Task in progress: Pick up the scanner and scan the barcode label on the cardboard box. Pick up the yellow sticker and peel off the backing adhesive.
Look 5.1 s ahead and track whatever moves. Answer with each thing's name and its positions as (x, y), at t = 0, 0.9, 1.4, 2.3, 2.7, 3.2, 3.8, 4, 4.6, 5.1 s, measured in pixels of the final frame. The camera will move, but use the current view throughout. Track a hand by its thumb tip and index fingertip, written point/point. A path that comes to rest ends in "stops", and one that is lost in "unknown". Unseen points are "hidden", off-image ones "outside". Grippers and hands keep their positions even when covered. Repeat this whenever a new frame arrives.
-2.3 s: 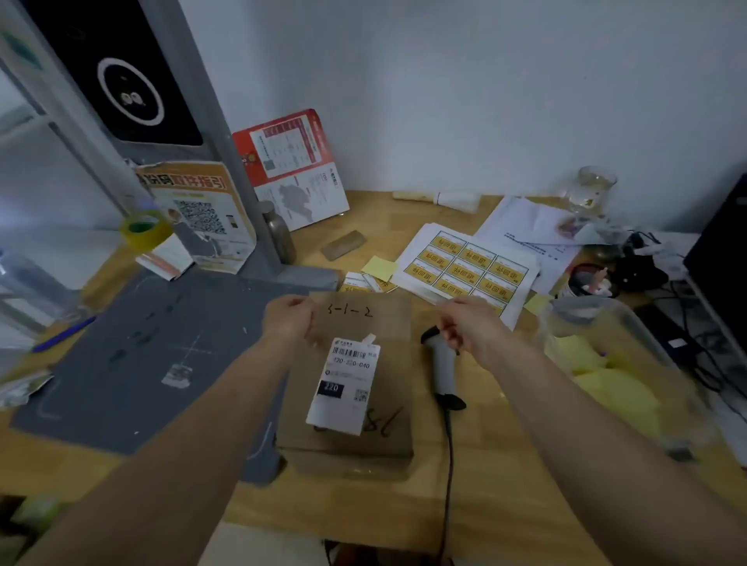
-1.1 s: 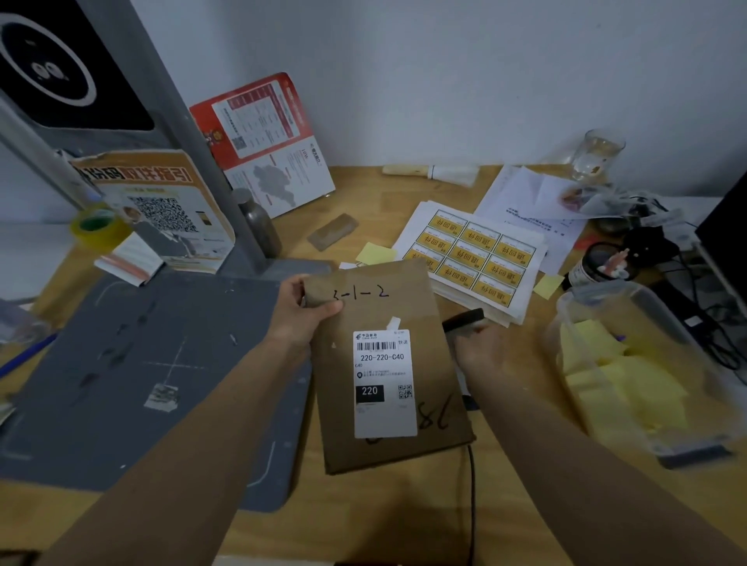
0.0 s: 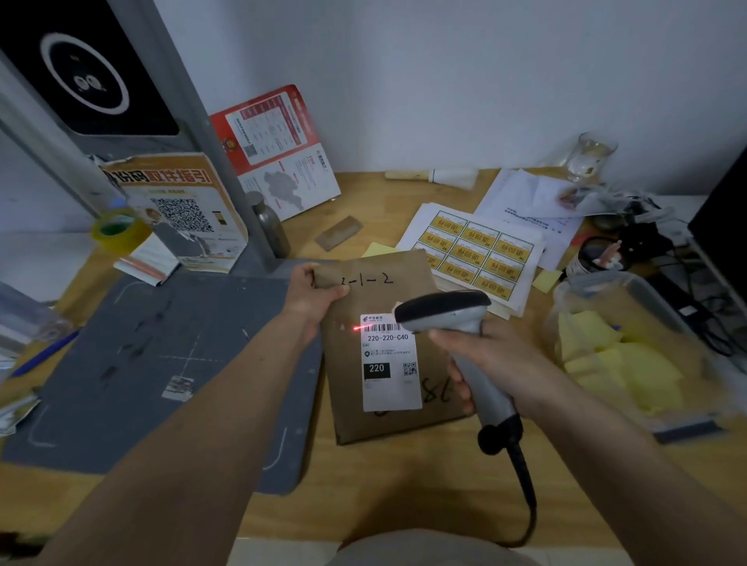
cardboard box with white barcode label: (389, 348) (388, 346) (396, 361) (402, 362) stops
gray and black barcode scanner: (473, 356) (473, 348) (492, 320) (472, 362) stops
yellow sticker with pale yellow backing: (378, 250) (378, 250) (378, 250) (378, 250) (378, 250) (373, 251) (350, 227) (355, 233) (440, 285) (417, 276)
left hand: (350, 288)/(324, 269) (348, 289)/(321, 272) (345, 314)/(328, 289) (300, 292)/(310, 303) (311, 257)/(313, 266) (319, 255)/(321, 258) (338, 235)/(338, 241) (343, 232)/(348, 231) (408, 288)/(400, 288) (434, 281)/(430, 265)
right hand: (427, 333)/(441, 358) (425, 324)/(439, 346) (478, 299)/(485, 310) (463, 297)/(465, 298) (396, 242)/(389, 241) (387, 262)/(383, 244) (355, 234)/(361, 238) (363, 234)/(366, 245) (471, 278)/(472, 283) (461, 275)/(465, 289)

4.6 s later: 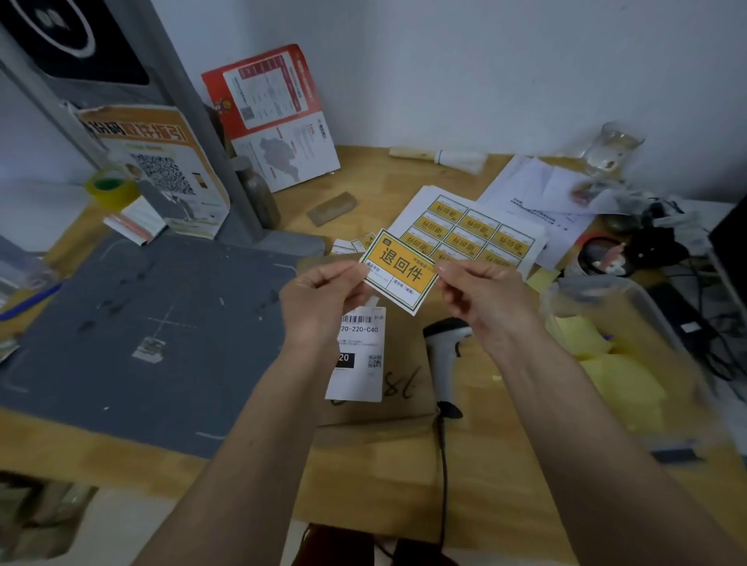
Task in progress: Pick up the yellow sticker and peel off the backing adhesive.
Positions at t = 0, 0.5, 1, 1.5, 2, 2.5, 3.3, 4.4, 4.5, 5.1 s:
yellow sticker with pale yellow backing: (400, 271) (367, 258) (339, 252) (341, 277) (335, 285) (327, 292) (307, 251) (317, 307) stops
left hand: (367, 271)/(361, 270) (387, 265)/(388, 248) (329, 237)/(340, 233) (338, 231)/(360, 254) (327, 234)/(355, 246) (322, 239)/(348, 257) (307, 239)/(281, 182) (321, 252)/(349, 262) (321, 251)/(346, 265) (319, 245)/(346, 252)
right hand: (434, 267)/(434, 272) (414, 261)/(414, 277) (368, 224)/(371, 212) (339, 210)/(337, 214) (337, 222)/(332, 222) (336, 231)/(324, 234) (347, 238)/(348, 256) (330, 245)/(318, 232) (331, 242)/(316, 230) (329, 243)/(313, 224)

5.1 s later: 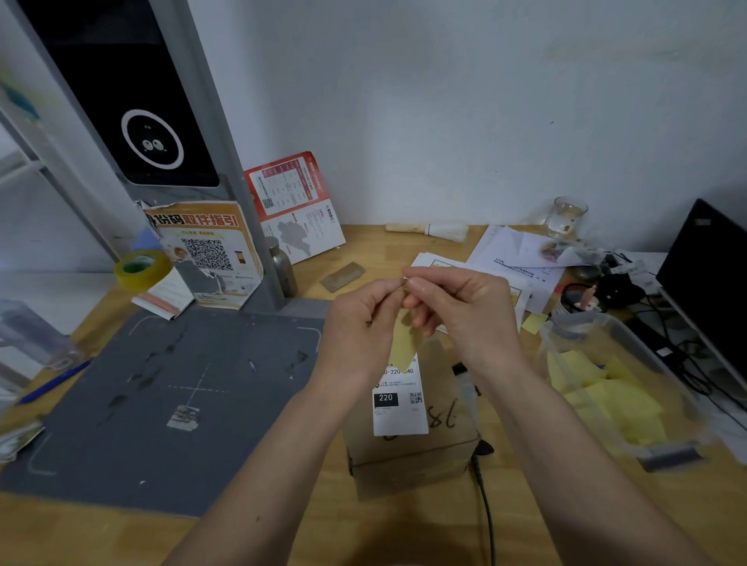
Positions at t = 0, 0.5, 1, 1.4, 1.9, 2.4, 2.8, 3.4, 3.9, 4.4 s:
yellow sticker with pale yellow backing: (403, 333) (401, 330) (399, 329) (402, 335) (406, 332) (404, 330) (398, 306) (402, 322) (396, 306) (392, 306)
left hand: (401, 288)/(420, 292) (401, 283)/(420, 289) (398, 284)/(418, 283) (403, 292)/(426, 295) (405, 290)/(427, 291) (403, 288)/(422, 293) (400, 294)/(399, 281) (398, 293)/(402, 290) (403, 283)/(413, 279) (400, 281)/(405, 276)
right hand: (411, 285)/(402, 272) (404, 282)/(401, 272) (407, 279)/(401, 270) (405, 290)/(403, 278) (413, 287)/(408, 277) (412, 281)/(407, 275) (429, 275)/(425, 280) (397, 290)/(399, 286) (410, 274)/(408, 283) (407, 276)/(400, 281)

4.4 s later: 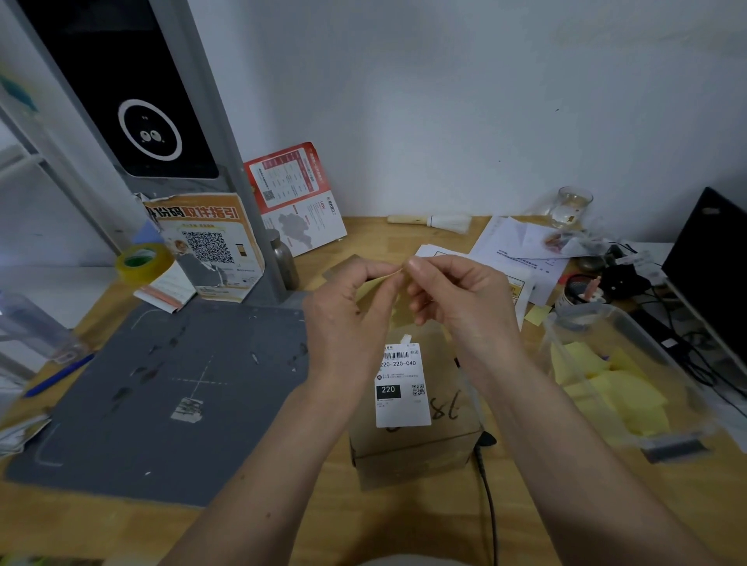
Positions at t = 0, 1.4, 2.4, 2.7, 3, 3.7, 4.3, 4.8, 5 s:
yellow sticker with pale yellow backing: (394, 298) (395, 304) (400, 307) (413, 301) (420, 319) stops
left hand: (402, 273)/(408, 267) (406, 278)/(410, 274) (412, 280)/(378, 249) (438, 294)/(432, 263) (425, 293)/(427, 261) (424, 284)/(430, 258) (423, 284)/(428, 257) stops
right hand: (409, 267)/(402, 272) (414, 271)/(405, 274) (419, 275)/(417, 275) (416, 275)/(422, 273) (429, 266)/(415, 267) (423, 276)/(417, 264) stops

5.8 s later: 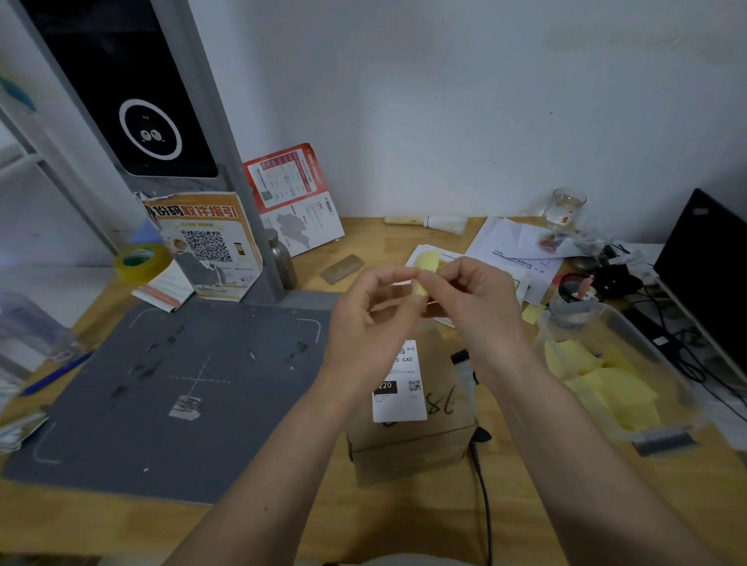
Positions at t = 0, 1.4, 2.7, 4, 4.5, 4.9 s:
yellow sticker with pale yellow backing: (425, 278) (421, 306) (423, 308) (406, 275) (420, 309) (416, 316)
left hand: (421, 298)/(423, 274) (412, 278)/(430, 280) (415, 279)/(433, 278) (425, 291)/(420, 271) (424, 282)/(434, 262) (420, 279)/(440, 275)
right hand: (420, 279)/(427, 292) (409, 276)/(410, 264) (417, 263)/(410, 267) (432, 277)/(432, 285) (428, 270)/(422, 268) (416, 273)/(417, 266)

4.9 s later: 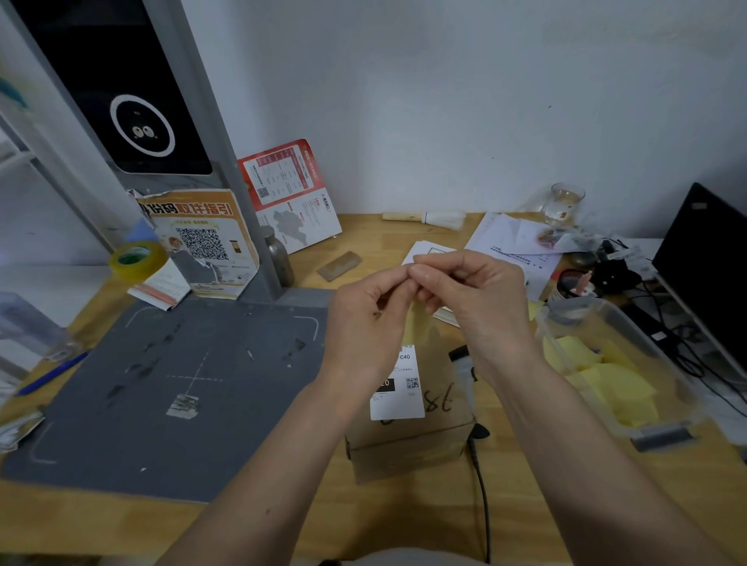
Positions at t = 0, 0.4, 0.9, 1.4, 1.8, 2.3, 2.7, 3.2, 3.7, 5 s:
yellow sticker with pale yellow backing: (412, 314) (413, 317) (408, 318) (408, 320) (410, 323) (410, 325) (414, 326) (416, 326) (397, 325) (292, 344)
left hand: (416, 277)/(437, 272) (410, 276)/(425, 267) (409, 275)/(428, 270) (408, 272)/(429, 273) (406, 273)/(425, 272) (409, 273)/(423, 270) (415, 272)/(432, 273) (416, 276)/(425, 267) (390, 281)/(411, 269) (297, 315)/(304, 297)
right hand: (412, 271)/(413, 264) (416, 267)/(412, 264) (410, 268)/(410, 269) (406, 266)/(407, 264) (410, 265)/(405, 264) (410, 266)/(407, 263) (412, 266)/(409, 265) (414, 265)/(408, 266) (399, 285)/(394, 265) (299, 299)/(292, 292)

